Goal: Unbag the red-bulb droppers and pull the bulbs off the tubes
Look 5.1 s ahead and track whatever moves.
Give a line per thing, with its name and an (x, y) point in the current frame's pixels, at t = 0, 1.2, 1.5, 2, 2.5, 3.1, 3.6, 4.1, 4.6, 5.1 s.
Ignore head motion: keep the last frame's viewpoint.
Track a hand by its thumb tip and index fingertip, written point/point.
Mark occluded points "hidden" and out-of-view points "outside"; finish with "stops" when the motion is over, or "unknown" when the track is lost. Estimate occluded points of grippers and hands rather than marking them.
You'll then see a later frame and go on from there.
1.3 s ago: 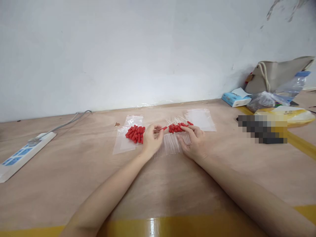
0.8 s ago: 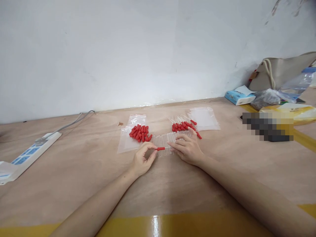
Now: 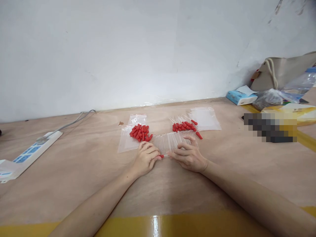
red rubber bulb: (161, 156) (131, 123) (134, 125) (128, 122) hidden hidden hidden hidden hidden hidden
clear dropper tube: (170, 155) (178, 142) (177, 143) hidden hidden hidden hidden hidden hidden hidden
red rubber bulb: hidden hidden hidden (174, 128) (174, 126) (170, 123) (160, 143) (163, 149) (163, 153) (152, 146)
clear dropper tube: hidden hidden hidden hidden hidden hidden (169, 137) (173, 149) (172, 153) (186, 137)
left hand: (161, 156)/(161, 158) (132, 126)/(129, 122) (135, 127)/(133, 125) (132, 122)/(131, 123) (177, 129)/(173, 126) (172, 125)/(170, 121) (156, 147)/(157, 142) (164, 152)/(166, 147) (163, 153)/(163, 156) (151, 147)/(154, 149)
right hand: (175, 154)/(167, 155) (178, 141)/(178, 139) (175, 146)/(177, 140) (177, 142)/(179, 140) (186, 134)/(187, 141) (185, 134)/(187, 142) (176, 144)/(175, 132) (173, 149)/(170, 148) (177, 152)/(169, 152) (186, 139)/(182, 137)

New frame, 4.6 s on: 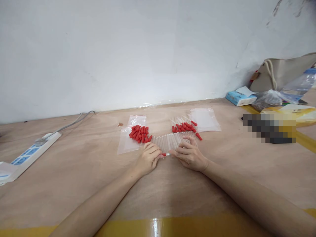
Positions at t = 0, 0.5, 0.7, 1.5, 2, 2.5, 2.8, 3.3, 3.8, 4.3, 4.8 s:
red rubber bulb: (163, 155) (151, 148) (147, 140) (129, 131) hidden hidden hidden hidden hidden hidden hidden
clear dropper tube: (172, 155) (186, 138) (186, 134) (183, 140) hidden hidden hidden hidden hidden hidden hidden
red rubber bulb: hidden hidden hidden hidden hidden hidden hidden (159, 150) (164, 153) (163, 155) (135, 131)
clear dropper tube: hidden hidden hidden hidden hidden hidden hidden (169, 148) (173, 153) (172, 154) (185, 137)
left hand: (163, 155)/(163, 157) (151, 148)/(154, 150) (144, 142)/(147, 137) (129, 129)/(130, 130) (143, 123)/(143, 123) (179, 122)/(173, 126) (175, 121)/(171, 126) (160, 152)/(159, 150) (164, 155)/(164, 155) (163, 155)/(163, 157) (135, 134)/(137, 129)
right hand: (177, 153)/(169, 154) (186, 140)/(182, 138) (189, 139)/(186, 135) (184, 141)/(181, 137) (184, 138)/(183, 135) (190, 132)/(190, 129) (190, 132)/(189, 129) (174, 152)/(170, 143) (173, 153)/(171, 153) (179, 155)/(169, 156) (187, 139)/(183, 136)

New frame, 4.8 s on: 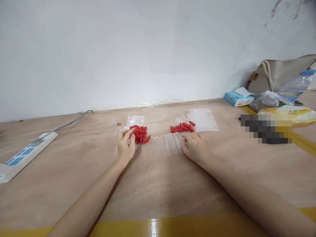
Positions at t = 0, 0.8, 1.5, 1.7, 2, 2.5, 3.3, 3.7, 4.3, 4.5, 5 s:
red rubber bulb: (133, 131) (126, 128) hidden hidden hidden hidden hidden hidden hidden hidden hidden
red rubber bulb: (172, 130) (172, 130) (172, 129) (172, 128) (162, 129) (161, 149) (161, 157) (153, 149) (129, 127) (127, 128) (126, 133)
clear dropper tube: hidden hidden hidden hidden (170, 123) (171, 150) (170, 156) (184, 140) (184, 136) (183, 138) (183, 140)
left hand: (133, 135)/(135, 129) (129, 129)/(128, 129) (177, 127)/(169, 133) (173, 128)/(168, 131) (160, 131)/(160, 131) (157, 151)/(159, 149) (161, 158)/(161, 157) (152, 150)/(156, 149) (128, 129)/(123, 126) (126, 129)/(122, 129) (122, 129)/(124, 130)
right hand: (184, 140)/(181, 136) (179, 142)/(179, 140) (184, 135)/(184, 136) (184, 136)/(183, 136) (183, 137)/(183, 128) (170, 151)/(167, 145) (172, 155)/(169, 156) (184, 140)/(180, 139) (186, 140)/(182, 139) (185, 141)/(181, 139) (183, 139)/(182, 139)

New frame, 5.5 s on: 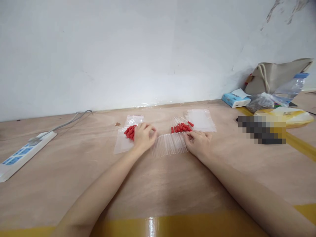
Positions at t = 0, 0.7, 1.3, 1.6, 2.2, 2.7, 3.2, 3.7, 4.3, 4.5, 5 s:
red rubber bulb: (172, 130) (173, 125) (159, 150) (159, 153) (155, 153) (126, 131) (129, 132) hidden hidden hidden hidden
clear dropper tube: hidden hidden (171, 150) (169, 153) (172, 152) (180, 138) (178, 141) hidden hidden hidden hidden
red rubber bulb: hidden hidden hidden hidden (172, 130) (172, 130) (172, 130) (172, 130) (164, 125) (161, 123) (159, 151)
clear dropper tube: hidden hidden hidden hidden hidden hidden hidden hidden hidden (168, 116) (170, 152)
left hand: (156, 131)/(155, 132) (175, 124)/(172, 128) (157, 152)/(157, 151) (161, 154)/(161, 153) (155, 154)/(155, 155) (128, 133)/(127, 127) (136, 131)/(135, 131) (157, 130)/(155, 131) (172, 124)/(167, 127) (160, 126)/(160, 125) (158, 153)/(160, 150)
right hand: (187, 134)/(186, 137) (187, 133)/(187, 135) (170, 151)/(166, 146) (168, 153)/(166, 152) (174, 150)/(171, 150) (182, 138)/(179, 137) (179, 142)/(176, 139) (184, 138)/(181, 137) (187, 136)/(184, 134) (184, 135)/(185, 128) (168, 153)/(166, 149)

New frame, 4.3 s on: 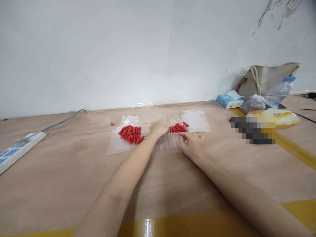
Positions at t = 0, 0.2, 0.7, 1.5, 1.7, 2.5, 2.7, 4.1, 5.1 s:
red rubber bulb: (159, 126) (156, 124) (153, 152) (155, 162) (153, 163) (124, 126) (121, 122) hidden hidden
clear dropper tube: hidden (164, 117) (165, 153) (164, 162) (163, 163) (173, 138) (170, 142) hidden hidden
red rubber bulb: hidden hidden hidden hidden hidden (170, 130) (170, 130) (171, 129) (152, 151)
left hand: (167, 125)/(163, 127) (155, 126)/(155, 126) (152, 154)/(154, 151) (153, 163)/(151, 168) (152, 162)/(149, 169) (124, 130)/(126, 126) (120, 125)/(117, 122) (178, 131)/(172, 131) (149, 152)/(150, 151)
right hand: (182, 137)/(179, 135) (179, 136)/(180, 128) (162, 153)/(161, 150) (167, 161)/(157, 162) (167, 162)/(159, 163) (174, 140)/(171, 137) (171, 140)/(169, 140) (186, 129)/(185, 133) (164, 152)/(158, 147)

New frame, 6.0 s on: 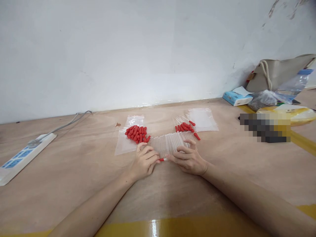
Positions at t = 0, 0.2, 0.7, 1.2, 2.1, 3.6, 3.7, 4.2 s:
red rubber bulb: (161, 160) (159, 159) (146, 144) (125, 132) hidden hidden hidden hidden
clear dropper tube: (170, 159) (171, 156) (187, 136) (185, 138) hidden hidden hidden hidden
red rubber bulb: hidden hidden hidden (177, 128) (177, 128) (158, 150) (158, 151) (161, 156)
left hand: (159, 159)/(160, 162) (155, 157)/(156, 159) (142, 147)/(147, 141) (132, 131)/(128, 128) (152, 125)/(150, 127) (155, 152)/(155, 150) (157, 153)/(157, 149) (160, 158)/(161, 156)
right hand: (175, 157)/(164, 160) (179, 154)/(169, 155) (190, 138)/(186, 135) (187, 139)/(185, 137) (189, 134)/(188, 136) (173, 150)/(169, 148) (172, 150)/(168, 149) (171, 156)/(168, 155)

